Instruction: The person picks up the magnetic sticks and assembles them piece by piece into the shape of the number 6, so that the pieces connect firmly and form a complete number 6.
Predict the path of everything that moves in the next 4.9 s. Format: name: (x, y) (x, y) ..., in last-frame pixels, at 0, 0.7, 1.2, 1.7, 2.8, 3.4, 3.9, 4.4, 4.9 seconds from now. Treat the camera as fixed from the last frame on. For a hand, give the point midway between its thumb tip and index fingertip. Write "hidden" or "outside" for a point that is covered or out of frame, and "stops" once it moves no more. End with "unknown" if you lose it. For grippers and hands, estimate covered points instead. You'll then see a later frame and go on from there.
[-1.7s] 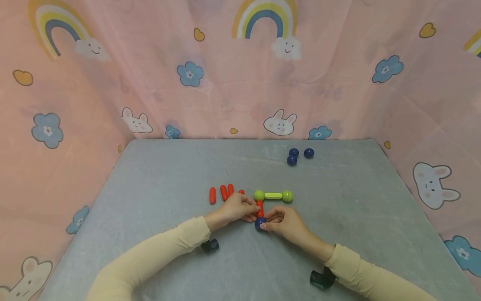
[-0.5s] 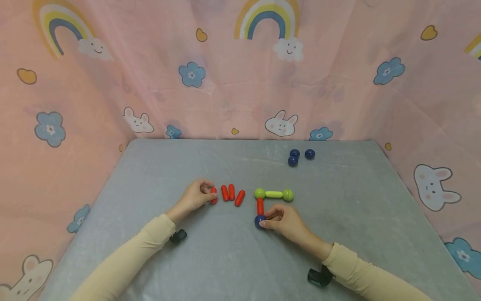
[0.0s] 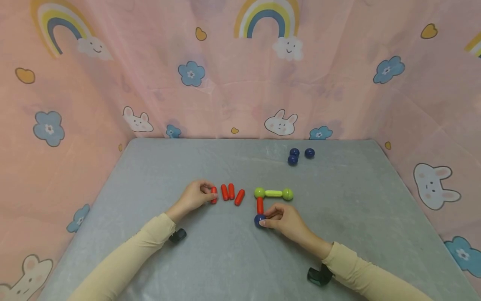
red magnetic stick: (214, 195) (228, 207) (251, 237) (260, 240) (261, 238) (262, 237) (261, 237) (263, 238) (264, 233)
left hand: (223, 191) (237, 204) (259, 234) (267, 237) (268, 236) (268, 236) (268, 236) (269, 236) (271, 231)
right hand: (269, 218) (269, 219) (269, 217) (269, 218) (270, 218) (270, 218) (275, 207) (290, 192) (292, 188)

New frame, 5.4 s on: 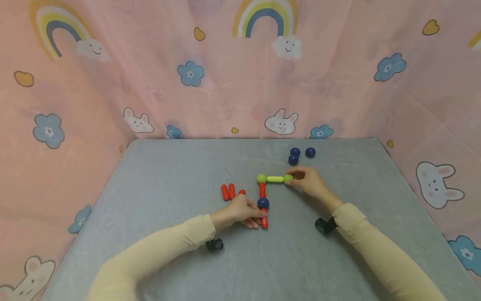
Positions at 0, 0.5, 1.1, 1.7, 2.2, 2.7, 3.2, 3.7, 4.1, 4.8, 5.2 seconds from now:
blue magnetic ball: (293, 160) (293, 160) (293, 160) (293, 159) (293, 160) (297, 158) (283, 193) (272, 219) (266, 227) stops
right hand: (292, 177) (291, 172) (293, 169) (300, 156) (301, 158) (304, 157) (291, 191) (279, 217) (274, 226) stops

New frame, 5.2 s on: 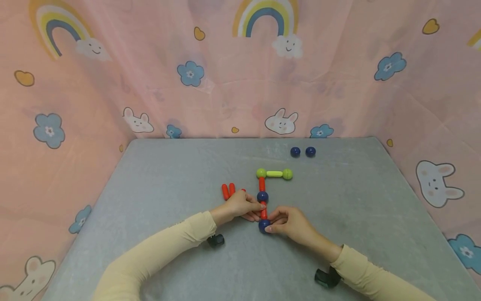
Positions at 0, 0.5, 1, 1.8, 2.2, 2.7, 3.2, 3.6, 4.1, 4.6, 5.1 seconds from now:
red magnetic stick: (243, 191) (243, 191) (243, 191) (243, 191) (243, 191) (240, 197) (239, 198) (244, 192) (261, 188) (277, 196) (277, 197)
left hand: (271, 210) (271, 210) (266, 214) (264, 227) (267, 227) stops
right hand: (273, 224) (273, 223) (275, 220) (255, 186) (248, 194) (248, 196) (248, 197) (252, 190) (270, 188) (286, 197) (285, 197)

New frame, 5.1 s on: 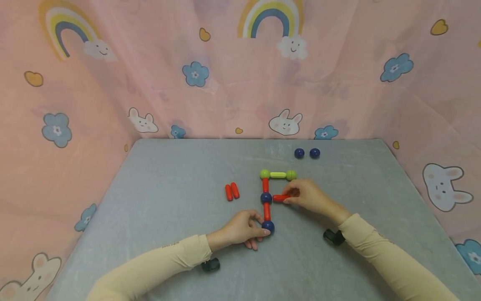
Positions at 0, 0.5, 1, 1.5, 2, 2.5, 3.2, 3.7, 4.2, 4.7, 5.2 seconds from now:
right hand: (289, 198) (288, 199) (289, 200) (282, 192) (252, 180) (241, 183) (242, 187) (242, 191) stops

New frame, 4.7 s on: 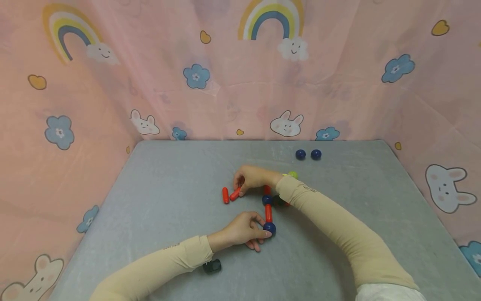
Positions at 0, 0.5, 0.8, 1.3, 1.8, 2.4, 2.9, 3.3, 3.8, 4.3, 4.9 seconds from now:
red magnetic stick: (236, 194) (236, 194) (237, 192) (245, 185) (265, 193) (287, 216) (287, 230) stops
right hand: (245, 193) (244, 193) (245, 191) (253, 184) (274, 193) (295, 218) (296, 230) stops

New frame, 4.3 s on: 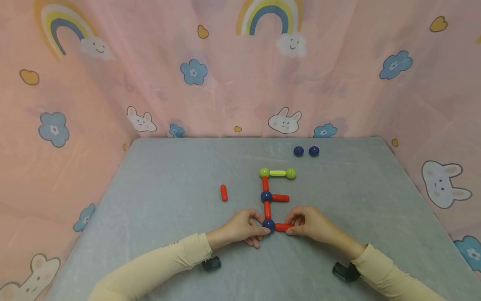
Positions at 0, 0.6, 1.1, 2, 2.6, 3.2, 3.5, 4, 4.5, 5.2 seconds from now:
blue magnetic ball: (314, 151) (314, 151) (314, 151) (314, 151) (314, 151) (313, 153) (313, 153) (312, 164) (307, 179) (298, 193)
left hand: (274, 227) (274, 227) (273, 227) (278, 197) (283, 196) stops
right hand: (292, 227) (292, 227) (293, 227) (315, 171) (320, 147) (317, 150) (316, 152) (315, 161) (310, 176) (302, 189)

